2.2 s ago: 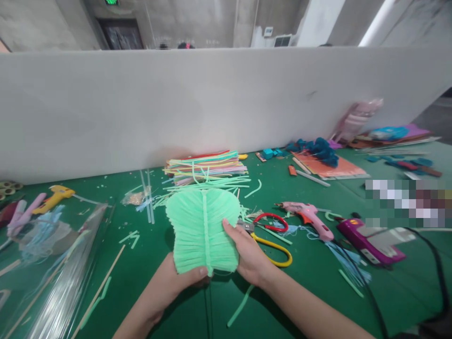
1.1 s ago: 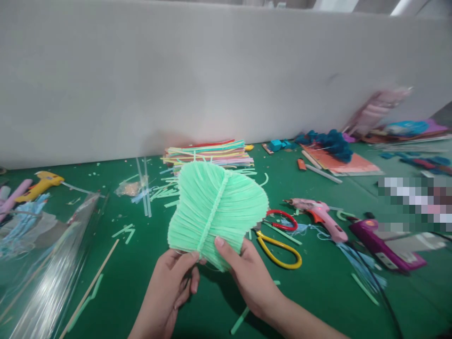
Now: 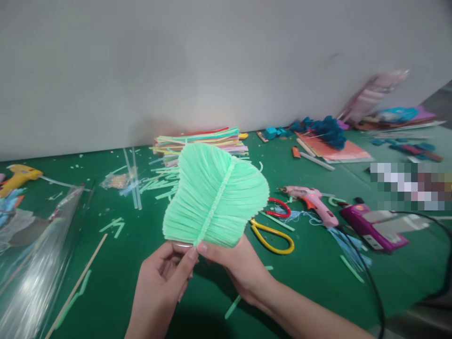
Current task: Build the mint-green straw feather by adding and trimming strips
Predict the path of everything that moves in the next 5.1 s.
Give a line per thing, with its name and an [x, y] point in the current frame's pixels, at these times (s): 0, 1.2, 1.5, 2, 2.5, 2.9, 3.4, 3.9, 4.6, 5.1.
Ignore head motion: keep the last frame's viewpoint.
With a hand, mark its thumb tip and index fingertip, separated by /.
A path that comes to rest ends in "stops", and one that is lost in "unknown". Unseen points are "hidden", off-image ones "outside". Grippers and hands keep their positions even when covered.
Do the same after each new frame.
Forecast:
mint-green pipe-cleaner feather: [215, 196] [208, 191] [204, 196] [200, 201] [196, 203] [177, 196] [157, 204] [157, 204] [165, 208] [163, 205]
left hand: [198, 247]/[194, 257] [194, 243]/[191, 253] [188, 239]/[186, 245] [191, 246]/[186, 251] [179, 241]/[177, 246] [186, 238]/[184, 240] [184, 244]/[185, 245] [183, 243]/[182, 238] [194, 243]/[182, 215] [193, 246]/[183, 224]
right hand: [200, 245]/[200, 224] [204, 241]/[203, 236] [203, 242]/[197, 242] [199, 248]/[192, 238] [198, 252]/[190, 251] [197, 258]/[190, 253] [196, 265]/[204, 257] [197, 257]/[204, 254] [207, 240]/[204, 249] [200, 255]/[198, 245]

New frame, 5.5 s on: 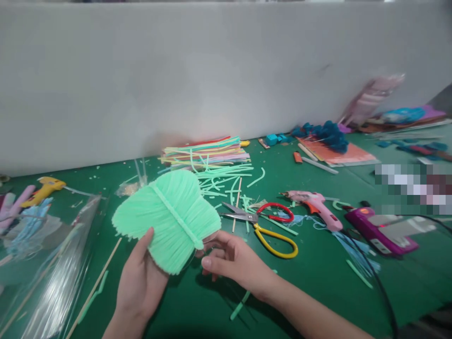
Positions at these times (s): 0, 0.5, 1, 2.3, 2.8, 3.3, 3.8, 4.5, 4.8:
mint-green pipe-cleaner feather: [168, 217] [160, 221] hidden [182, 235] [182, 238] [179, 237] [192, 247] stops
left hand: [158, 227]/[162, 213] [137, 228]/[141, 214] unknown
right hand: [201, 265]/[202, 247] [224, 220]/[218, 220] [226, 215]/[220, 216] [220, 262]/[208, 266] [218, 273]/[204, 277] [206, 262]/[196, 271] [221, 274]/[214, 275] [221, 283]/[214, 284] [222, 283]/[216, 283]

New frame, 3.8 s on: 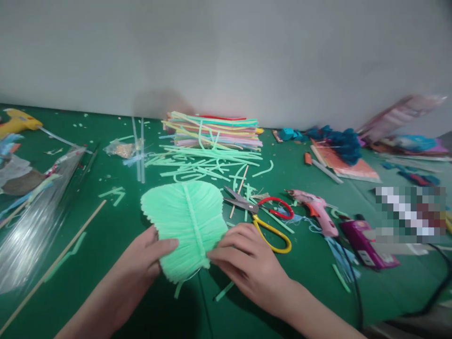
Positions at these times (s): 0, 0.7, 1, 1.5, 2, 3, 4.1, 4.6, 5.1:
mint-green pipe-cleaner feather: [188, 224] [184, 225] [184, 224] [188, 221] [190, 222] [189, 220] [117, 232] [142, 239] [158, 244]
right hand: [217, 257]/[208, 257] [212, 265]/[204, 264] [213, 264]/[205, 263] [214, 265]/[207, 264] [238, 256]/[230, 244] [233, 257]/[228, 247] [183, 275]/[165, 262] [193, 317]/[172, 307] [205, 279]/[198, 275]

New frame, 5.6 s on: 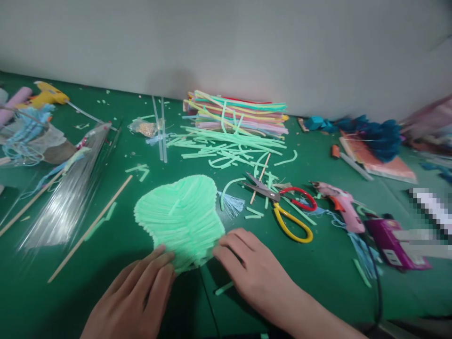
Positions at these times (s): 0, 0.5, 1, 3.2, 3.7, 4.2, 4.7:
mint-green pipe-cleaner feather: [180, 220] [181, 220] [181, 214] [179, 206] [183, 204] [188, 210] [196, 206]
left hand: [166, 286]/[175, 271] [168, 282]/[171, 276] [186, 265]/[194, 259] [174, 173]/[166, 171] [176, 171]/[169, 168] [180, 174]/[172, 177] [211, 262]/[229, 261]
right hand: [223, 256]/[214, 255] [217, 255]/[218, 263] [216, 253]/[217, 261] [215, 238]/[215, 245] [215, 238]/[222, 240] [217, 246]/[225, 246] [225, 235]/[229, 242]

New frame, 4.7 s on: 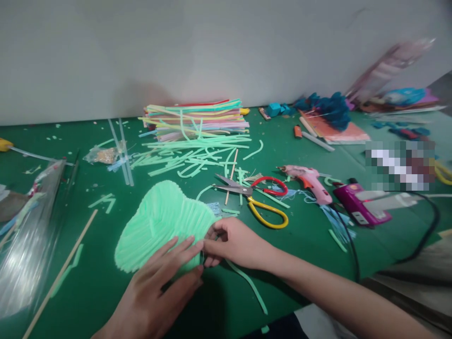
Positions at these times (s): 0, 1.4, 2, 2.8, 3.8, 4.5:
mint-green pipe-cleaner feather: [164, 226] [158, 226] [154, 224] stops
left hand: [190, 278]/[205, 273] [190, 250]/[191, 243] [189, 246]/[198, 234] [186, 258]/[198, 256] [189, 250]/[188, 249] [188, 250]/[191, 241]
right hand: [194, 248]/[204, 252] [202, 237]/[202, 239] [202, 237]/[201, 242] [202, 242]/[198, 243] [190, 247]/[189, 250] [197, 247]/[193, 246]

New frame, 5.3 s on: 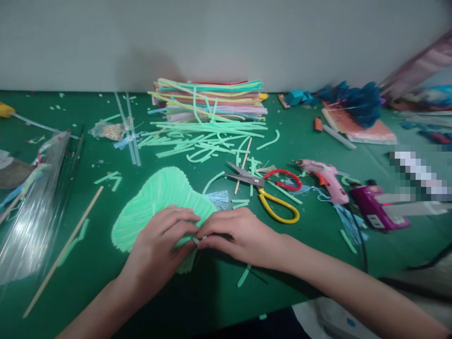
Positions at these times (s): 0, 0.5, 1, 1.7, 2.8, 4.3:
mint-green pipe-cleaner feather: [162, 207] [161, 209] [164, 213] [162, 220] [161, 220] [165, 224]
left hand: [193, 234]/[199, 233] [192, 246]/[197, 234] [185, 275]/[193, 253] [191, 290]/[199, 276] [185, 281]/[198, 258] [166, 257]/[158, 232]
right hand: [200, 245]/[197, 246] [204, 234]/[203, 235] [208, 229]/[210, 231] [210, 224]/[212, 227] [211, 233]/[204, 236] [223, 229]/[219, 230]

